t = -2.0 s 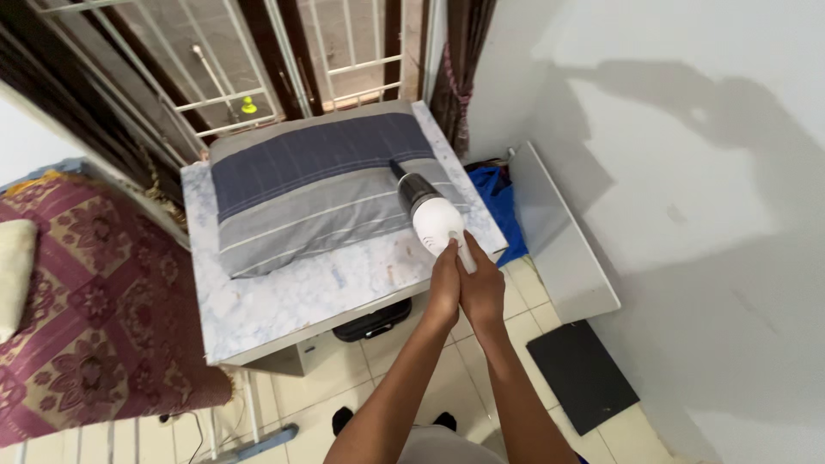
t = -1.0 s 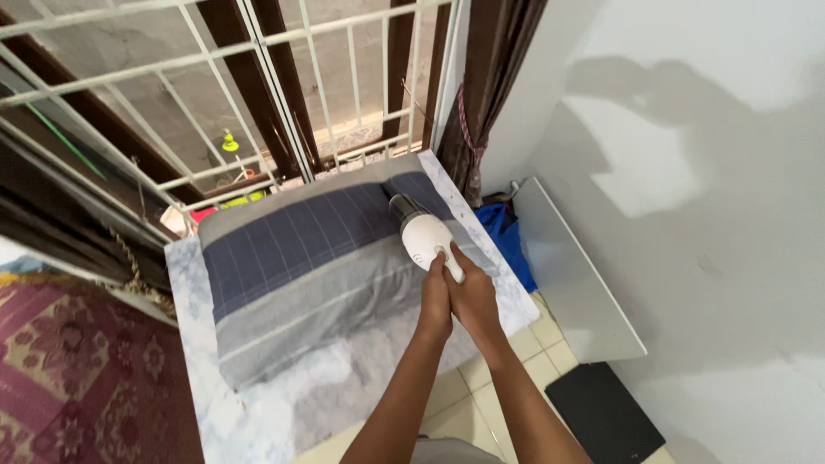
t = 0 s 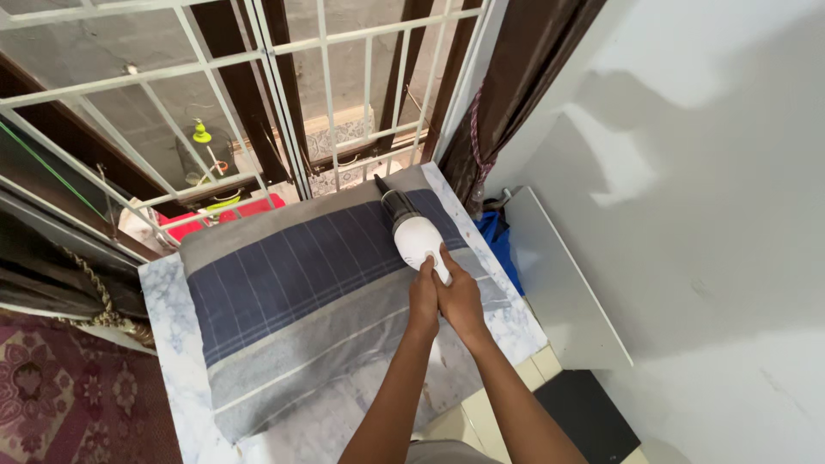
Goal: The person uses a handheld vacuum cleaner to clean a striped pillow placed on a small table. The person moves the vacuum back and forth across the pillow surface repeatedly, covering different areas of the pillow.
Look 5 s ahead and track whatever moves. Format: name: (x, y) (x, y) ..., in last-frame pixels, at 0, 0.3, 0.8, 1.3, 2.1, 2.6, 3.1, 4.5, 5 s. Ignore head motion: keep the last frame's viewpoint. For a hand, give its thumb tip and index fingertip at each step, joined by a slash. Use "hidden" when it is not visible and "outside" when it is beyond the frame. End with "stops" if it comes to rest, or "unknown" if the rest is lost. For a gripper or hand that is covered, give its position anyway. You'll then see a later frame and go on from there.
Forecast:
white handheld vacuum cleaner: (412, 229) (425, 248) (503, 330) (528, 394) (480, 378) (591, 367) (477, 368) (384, 236) (404, 266)
left hand: (428, 259)/(441, 268) (442, 276)/(457, 287) (539, 368)/(551, 386) (573, 429)/(595, 433) (546, 401)/(549, 386) (605, 404)/(617, 403) (504, 402)/(510, 383) (399, 294)/(407, 283) (419, 302)/(421, 296)
right hand: (429, 270)/(443, 243) (448, 295)/(457, 265) (543, 385)/(540, 344) (591, 456)/(574, 399) (558, 428)/(542, 376) (624, 439)/(634, 393) (520, 435)/(524, 384) (394, 264)/(412, 236) (424, 315)/(435, 277)

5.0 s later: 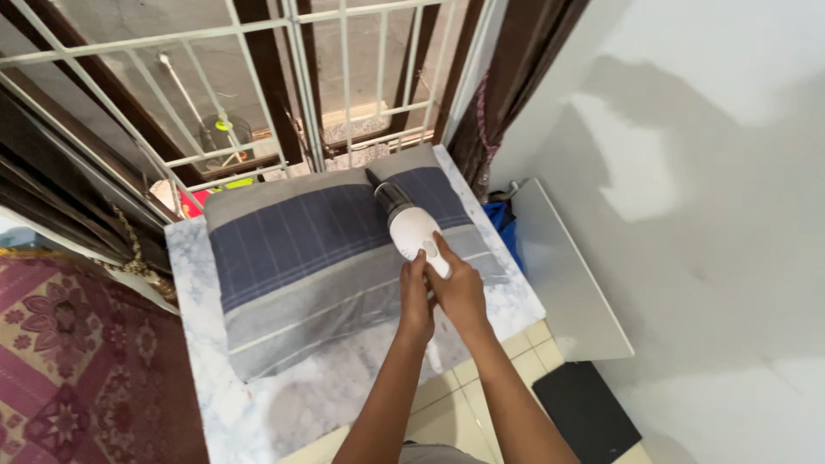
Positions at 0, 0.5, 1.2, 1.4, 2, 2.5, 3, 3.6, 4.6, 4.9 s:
white handheld vacuum cleaner: (407, 223) (478, 290) (419, 315) (354, 340) (387, 339) (483, 324) (326, 361) (401, 336) (328, 363) (374, 329)
left hand: (420, 257)/(423, 258) (495, 319)/(496, 312) (430, 344)/(441, 335) (378, 361)/(391, 355) (418, 356)/(394, 365) (495, 351)/(479, 345) (345, 378)/(363, 364) (424, 356)/(407, 355) (349, 378)/(356, 371) (391, 357)/(394, 346)
right hand: (423, 264)/(435, 232) (500, 351)/(517, 310) (450, 395)/(458, 331) (408, 416)/(404, 351) (430, 419)/(443, 360) (491, 400)/(522, 361) (362, 433)/(373, 372) (430, 417)/(449, 363) (378, 430)/(380, 376) (404, 407)/(419, 355)

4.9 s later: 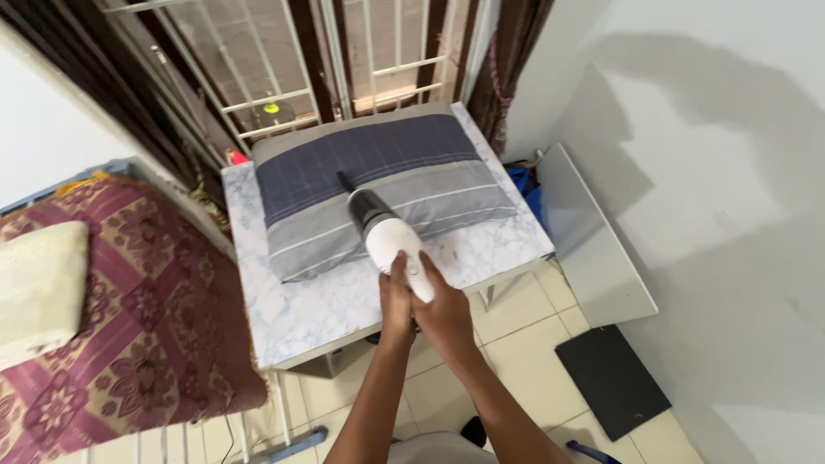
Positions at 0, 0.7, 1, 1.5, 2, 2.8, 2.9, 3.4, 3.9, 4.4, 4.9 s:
white handheld vacuum cleaner: (385, 235) (530, 235) (446, 223) (467, 224) (575, 223) (475, 173) (469, 166) (436, 126) (431, 127) (452, 141) (479, 186)
left hand: (399, 258)/(406, 261) (534, 252)/(545, 260) (461, 242)/(455, 250) (474, 242)/(486, 245) (576, 240)/(575, 246) (484, 187)/(489, 196) (478, 177)/(484, 187) (440, 138)/(457, 143) (437, 138)/(453, 148) (459, 152)/(468, 163) (486, 204)/(493, 210)
right hand: (409, 294)/(424, 256) (536, 286)/(560, 260) (485, 288)/(488, 233) (494, 281)/(503, 236) (593, 276)/(613, 243) (500, 216)/(508, 185) (493, 204)/(500, 173) (453, 152)/(459, 126) (445, 149)/(454, 124) (473, 173)/(479, 145) (503, 235)/(511, 198)

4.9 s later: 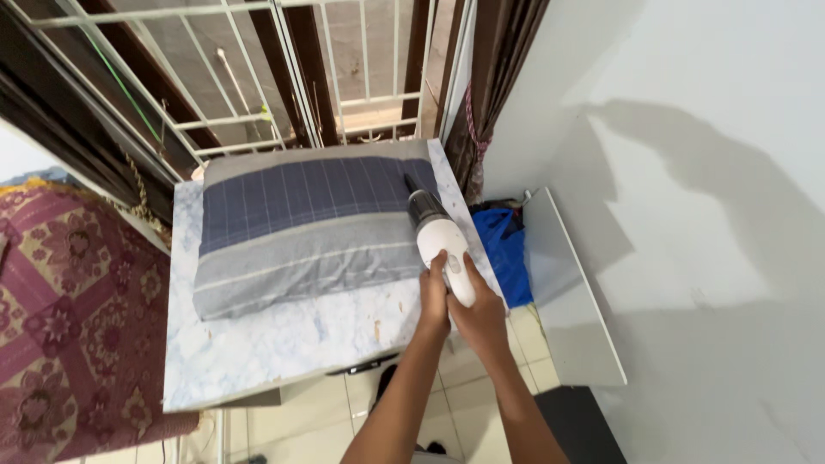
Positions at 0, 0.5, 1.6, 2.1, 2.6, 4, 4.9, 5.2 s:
white handheld vacuum cleaner: (437, 233) (399, 245) (383, 254) (395, 262) (329, 247) (302, 257) (335, 249) (270, 274)
left hand: (441, 254)/(453, 258) (394, 267)/(418, 267) (317, 283)/(375, 276) (314, 294)/(374, 290) (252, 308)/(318, 297) (284, 293)/(309, 284) (343, 290)/(343, 281) (307, 300)/(289, 303)
right hand: (450, 294)/(468, 254) (403, 314)/(423, 264) (430, 307)/(433, 312) (437, 320)/(435, 311) (385, 323)/(379, 277) (330, 322)/(338, 272) (338, 325)/(357, 267) (309, 338)/(306, 279)

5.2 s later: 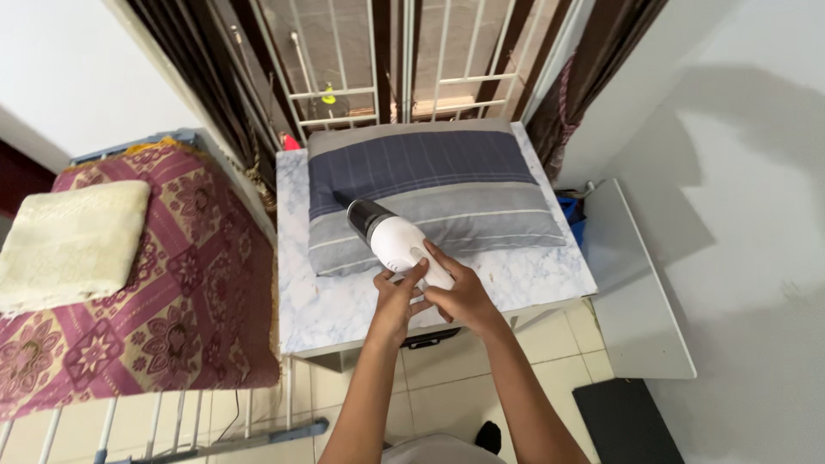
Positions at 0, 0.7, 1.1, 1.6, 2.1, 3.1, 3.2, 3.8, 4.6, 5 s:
white handheld vacuum cleaner: (389, 236) (449, 224) (419, 226) (401, 243) (488, 238) (369, 253) (372, 252) (477, 233) (394, 226) (451, 214)
left hand: (424, 261)/(393, 268) (449, 260)/(441, 257) (422, 263)/(432, 256) (447, 265)/(402, 269) (495, 272)/(471, 267) (395, 278)/(380, 281) (397, 278)/(382, 279) (470, 265)/(480, 260) (411, 260)/(400, 253) (449, 245)/(449, 237)
right hand: (433, 294)/(425, 242) (444, 289)/(472, 242) (422, 296)/(439, 240) (449, 294)/(448, 256) (487, 296)/(517, 257) (405, 306)/(407, 258) (406, 304)/(409, 255) (461, 294)/(495, 253) (417, 288)/(431, 244) (444, 272)/(472, 236)

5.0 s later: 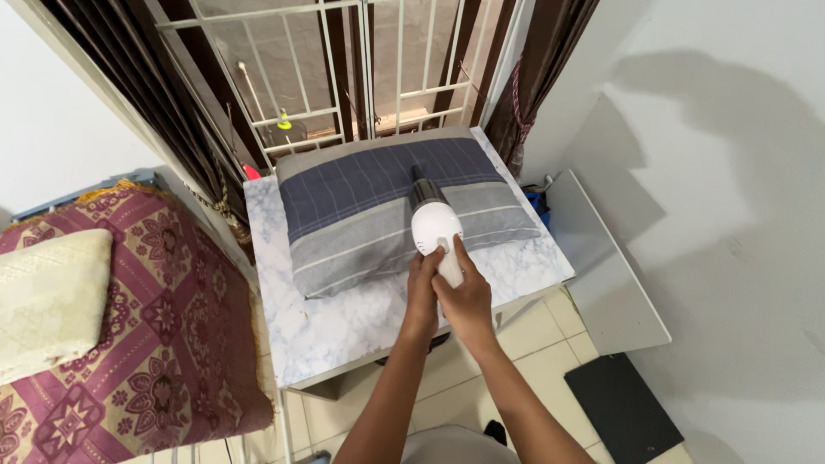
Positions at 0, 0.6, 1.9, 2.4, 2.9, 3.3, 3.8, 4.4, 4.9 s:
white handheld vacuum cleaner: (433, 220) (408, 221) (413, 231) (408, 242) (478, 231) (443, 235) (387, 255) (498, 239) (462, 239)
left hand: (438, 250)/(433, 243) (397, 251)/(416, 245) (409, 266)/(417, 248) (440, 268)/(411, 269) (483, 265)/(466, 257) (451, 271)/(452, 259) (411, 286)/(390, 285) (511, 274)/(478, 270) (483, 272)/(473, 270)
right hand: (436, 277)/(456, 239) (392, 277)/(422, 236) (411, 294)/(437, 259) (453, 291)/(450, 249) (479, 289)/(502, 256) (456, 300)/(463, 252) (426, 314)/(423, 261) (503, 301)/(525, 260) (482, 303)/(491, 249)

